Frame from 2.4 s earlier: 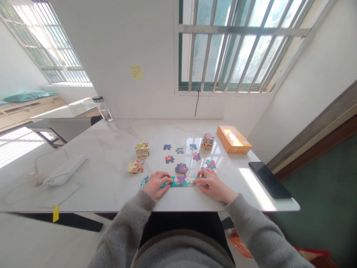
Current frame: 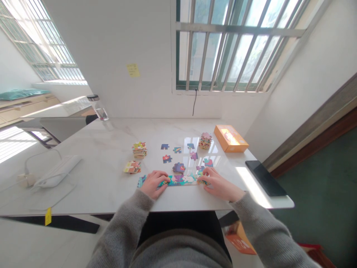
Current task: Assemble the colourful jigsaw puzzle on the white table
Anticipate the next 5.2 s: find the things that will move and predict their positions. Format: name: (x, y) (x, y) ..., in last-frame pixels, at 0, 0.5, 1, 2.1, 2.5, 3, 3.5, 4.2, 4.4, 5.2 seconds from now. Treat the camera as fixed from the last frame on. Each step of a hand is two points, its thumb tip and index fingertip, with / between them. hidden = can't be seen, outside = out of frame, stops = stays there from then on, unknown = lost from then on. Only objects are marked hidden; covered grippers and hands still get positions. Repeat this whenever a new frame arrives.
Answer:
left hand: (165, 184)/(168, 182) (165, 184)/(168, 182) (165, 184)/(168, 182) (200, 196)/(201, 182) (200, 196)/(201, 182) (199, 196)/(202, 182) (199, 196)/(202, 182) (195, 193)/(198, 181) (168, 186)/(172, 178) (149, 189)/(151, 185)
right hand: (207, 185)/(198, 183) (205, 183)/(198, 181) (201, 183)/(195, 183) (207, 171)/(199, 166) (204, 163)/(204, 166) (204, 163)/(199, 163) (200, 166)/(196, 164) (204, 183)/(198, 177) (203, 183)/(199, 177) (204, 185)/(200, 180)

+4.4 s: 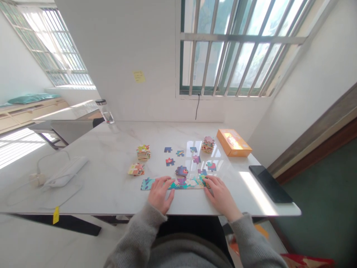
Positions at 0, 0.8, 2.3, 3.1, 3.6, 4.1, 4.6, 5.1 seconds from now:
light purple puzzle piece: (197, 159) (197, 159) (197, 159) (201, 166) (201, 167) (201, 166) (201, 166) hidden
left hand: (172, 189)/(175, 181) (152, 192)/(155, 188) (179, 176)/(182, 173) stops
right hand: (207, 188)/(202, 181) (207, 189)/(203, 184) (201, 163)/(196, 159) (207, 167)/(200, 164) (209, 167)/(202, 165) (209, 179)/(201, 170) (205, 178)/(200, 169) (190, 172)/(185, 168)

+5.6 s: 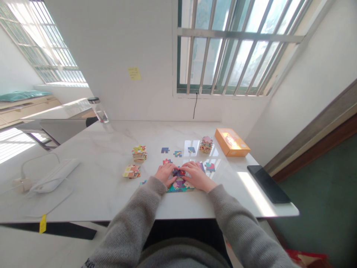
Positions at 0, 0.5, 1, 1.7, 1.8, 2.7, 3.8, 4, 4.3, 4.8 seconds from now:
purple puzzle piece with red patch: (179, 171) (180, 171) (182, 167) (178, 172) (180, 170) (178, 167) (165, 160) stops
left hand: (175, 177)/(177, 171) (174, 177)/(177, 171) (176, 168)/(175, 163) (174, 165)/(175, 165) (170, 162)/(171, 161) (162, 170)/(167, 170) (161, 171)/(166, 170) (161, 171)/(166, 170) (158, 165)/(163, 163) (151, 166)/(155, 165)
right hand: (183, 177)/(178, 171) (185, 176)/(183, 172) (184, 174)/(182, 163) (182, 178)/(179, 170) (183, 176)/(182, 168) (181, 171)/(180, 164) (169, 161)/(164, 162) (171, 161)/(165, 160) (180, 163)/(175, 161) (185, 167)/(181, 165)

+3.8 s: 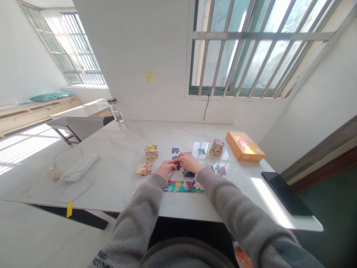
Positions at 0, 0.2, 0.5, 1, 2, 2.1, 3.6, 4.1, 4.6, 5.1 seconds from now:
dark navy puzzle piece: (189, 173) (189, 173) (189, 173) (189, 173) (189, 171) (189, 170) (192, 164) stops
left hand: (171, 170)/(176, 170) (171, 170)/(176, 170) (169, 164)/(175, 163) (163, 165)/(167, 164) (166, 171)/(169, 171) (165, 171)/(168, 170) (188, 170)/(187, 158) (188, 173)/(190, 161) (188, 169)/(186, 163) (188, 169)/(188, 163)
right hand: (179, 161)/(174, 161) (181, 162)/(176, 160) (191, 164)/(186, 161) (196, 167)/(192, 166) (194, 176)/(192, 172) (194, 175)/(192, 170) (196, 167)/(195, 161) (199, 165)/(196, 159) (194, 171)/(191, 161) (195, 167)/(197, 168)

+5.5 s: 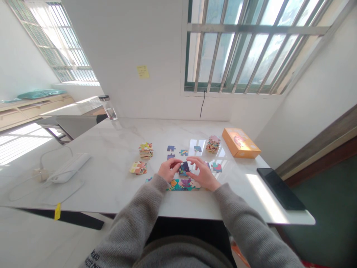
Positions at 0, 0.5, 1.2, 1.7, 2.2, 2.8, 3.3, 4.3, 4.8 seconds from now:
dark navy puzzle piece: (185, 167) (184, 168) (185, 163) (185, 164) (188, 163) (188, 161) (187, 152) (173, 147) (175, 147)
left hand: (182, 164)/(183, 163) (182, 164)/(183, 163) (185, 166)/(178, 164) (185, 167)/(182, 159) (175, 158)/(174, 152) stops
right hand: (188, 172)/(186, 161) (187, 174)/(183, 163) (190, 167)/(187, 157) (187, 171)/(184, 160) (190, 169)/(186, 160) (191, 165)/(188, 159) (188, 156)/(186, 149) (176, 149)/(172, 148) (188, 152)/(185, 149)

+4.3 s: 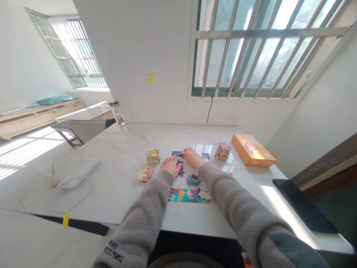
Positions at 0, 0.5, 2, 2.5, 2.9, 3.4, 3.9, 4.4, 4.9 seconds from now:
blue patterned puzzle piece: (193, 179) (193, 179) (195, 178) (193, 167) (197, 165) (197, 165) (200, 167) stops
left hand: (180, 164)/(178, 158) (180, 165)/(179, 158) (189, 182)/(191, 178) (188, 171)/(188, 169) (189, 170)/(190, 161) (182, 168)/(189, 165) (183, 171)/(194, 170) (187, 172)/(193, 170) (187, 173)/(192, 168)
right hand: (184, 156)/(180, 155) (196, 159)/(193, 156) (201, 167)/(198, 165) (195, 172)/(191, 164) (197, 169)/(195, 162) (195, 169)/(193, 163) (198, 170)/(201, 164) (204, 170)/(197, 165) (201, 171)/(198, 168)

